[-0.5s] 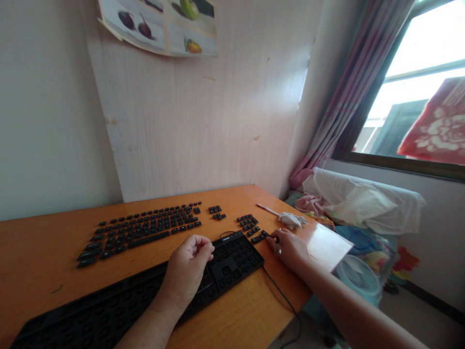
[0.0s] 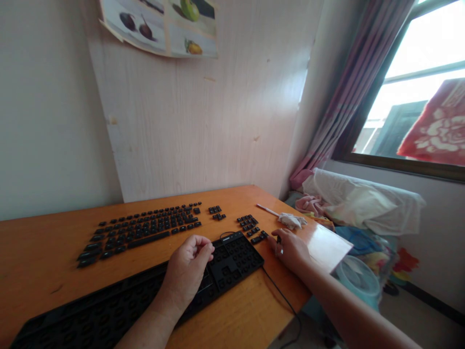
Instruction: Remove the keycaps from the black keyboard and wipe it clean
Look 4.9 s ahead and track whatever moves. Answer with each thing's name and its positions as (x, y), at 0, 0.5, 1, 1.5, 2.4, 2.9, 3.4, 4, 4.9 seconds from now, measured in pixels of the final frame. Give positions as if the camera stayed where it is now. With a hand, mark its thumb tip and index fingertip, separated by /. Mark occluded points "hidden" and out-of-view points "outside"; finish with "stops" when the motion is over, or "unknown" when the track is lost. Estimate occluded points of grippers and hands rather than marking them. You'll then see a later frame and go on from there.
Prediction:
crumpled white wipe: (291, 221) (291, 221) (291, 221) (291, 221) (291, 221) (291, 221) (296, 216) (314, 218) outside
black-handled wire keycap puller: (279, 240) (283, 232) (274, 212) (271, 214) (264, 218) stops
left hand: (213, 243)/(211, 248) (213, 245)/(212, 249) (215, 248)/(213, 253) (214, 252)/(215, 258) (215, 256)/(216, 262) (215, 257)/(215, 262) (215, 258)/(216, 262) (217, 255)/(217, 257) (252, 327)/(255, 306)
right hand: (270, 237)/(272, 236) (276, 231)/(277, 229) (272, 213)/(270, 212) (266, 220)/(262, 217) (268, 220)/(267, 219) (285, 209)/(282, 208) (290, 221)/(294, 218) (305, 220)/(298, 223) (257, 313)/(248, 307)

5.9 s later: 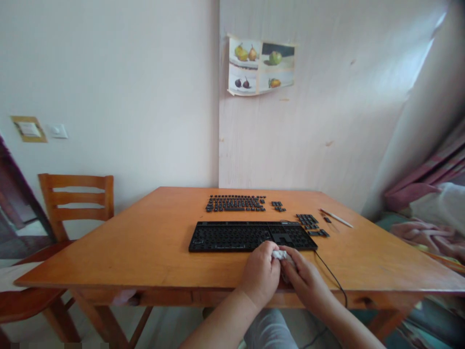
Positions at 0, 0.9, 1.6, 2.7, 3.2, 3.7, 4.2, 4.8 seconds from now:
crumpled white wipe: (280, 256) (307, 261) (314, 247) (266, 211) (253, 205) (250, 203) (250, 202) (248, 206)
left hand: (273, 259)/(280, 256) (282, 266)/(287, 265) (261, 261)/(264, 254) (216, 207)/(214, 206) (213, 213)/(212, 219) stops
right hand: (283, 263)/(278, 251) (290, 260)/(283, 252) (301, 251)/(300, 246) (286, 231)/(287, 238) (285, 231)/(285, 238) (287, 231)/(287, 237) (285, 231)/(286, 237) (281, 234)/(281, 239)

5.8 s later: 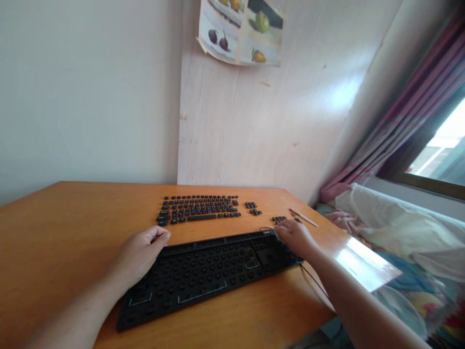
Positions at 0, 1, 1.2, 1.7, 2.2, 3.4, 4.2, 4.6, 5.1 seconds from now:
crumpled white wipe: (278, 231) (267, 228) (256, 230) (228, 235) (195, 240) (215, 235) (279, 226) (248, 230) (196, 241)
left hand: (171, 234)/(167, 243) (161, 223)/(168, 238) (157, 222)/(167, 238) (144, 219)/(166, 231) (125, 217)/(159, 221) (159, 222)/(167, 231) (155, 220)/(164, 230) (148, 218)/(165, 229) (132, 216)/(160, 223)
right hand: (278, 228)/(277, 233) (267, 227)/(268, 233) (255, 229)/(256, 235) (228, 232)/(230, 241) (194, 238)/(196, 246) (215, 234)/(216, 238) (278, 225)/(278, 230) (247, 229)/(249, 235) (195, 238)/(197, 245)

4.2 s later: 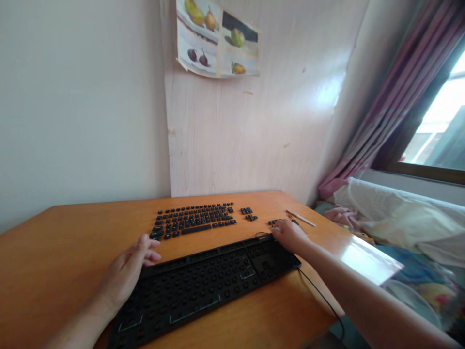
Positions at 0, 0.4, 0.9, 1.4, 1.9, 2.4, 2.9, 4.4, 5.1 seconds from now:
crumpled white wipe: (276, 230) (244, 238) (191, 255) (149, 270) (138, 293) (157, 273) (162, 275) (223, 258) (222, 249)
left hand: (146, 238)/(158, 247) (139, 237)/(160, 245) (123, 236)/(154, 240) (122, 236)/(154, 238) (126, 234)/(159, 241) (134, 235)/(160, 245) (151, 239)/(163, 247) (163, 250)/(164, 255) (175, 257)/(169, 255)
right hand: (275, 229)/(276, 234) (243, 237)/(246, 243) (189, 252)/(193, 258) (144, 271)/(147, 270) (136, 296)/(137, 301) (153, 273)/(158, 282) (162, 278)/(164, 284) (222, 261)/(222, 263) (222, 250)/(222, 252)

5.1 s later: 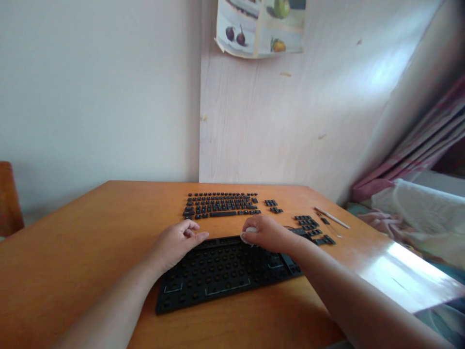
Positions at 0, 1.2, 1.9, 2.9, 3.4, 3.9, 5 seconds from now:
crumpled white wipe: (248, 235) (300, 246) (305, 261) (306, 229) (326, 250) (317, 268) (261, 290)
right hand: (248, 235)/(247, 237) (296, 247)/(296, 249) (304, 258)/(302, 261) (306, 231)/(305, 231) (325, 251)/(324, 254) (313, 267)/(309, 268) (260, 291)/(256, 296)

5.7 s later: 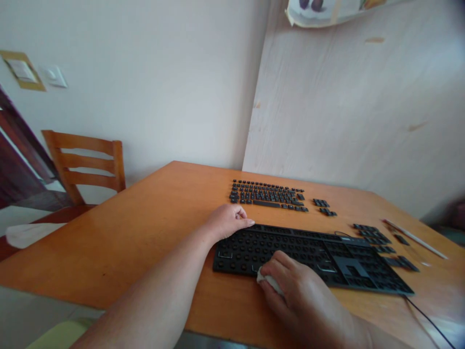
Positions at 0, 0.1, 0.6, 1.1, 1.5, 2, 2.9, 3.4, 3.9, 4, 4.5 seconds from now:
crumpled white wipe: (267, 280) (260, 278) (226, 277) (219, 273) (216, 259) (224, 224) (233, 219) (277, 227) (276, 228) stops
left hand: (255, 224)/(245, 222) (255, 224)/(246, 222) (255, 224)/(246, 223) (240, 196)/(244, 213) (221, 187)/(241, 205) (219, 183)/(239, 199) (221, 185)/(238, 199) (236, 190)/(242, 201) (272, 227)/(269, 222) (273, 227)/(270, 227) (265, 222)/(264, 221)
right hand: (268, 282)/(266, 290) (261, 280)/(260, 289) (229, 278)/(228, 286) (221, 273)/(222, 280) (217, 259)/(221, 264) (223, 228)/(223, 230) (233, 219)/(236, 224) (270, 220)/(270, 226) (272, 226)/(266, 223) (271, 227)/(267, 223) (267, 231)/(263, 220)

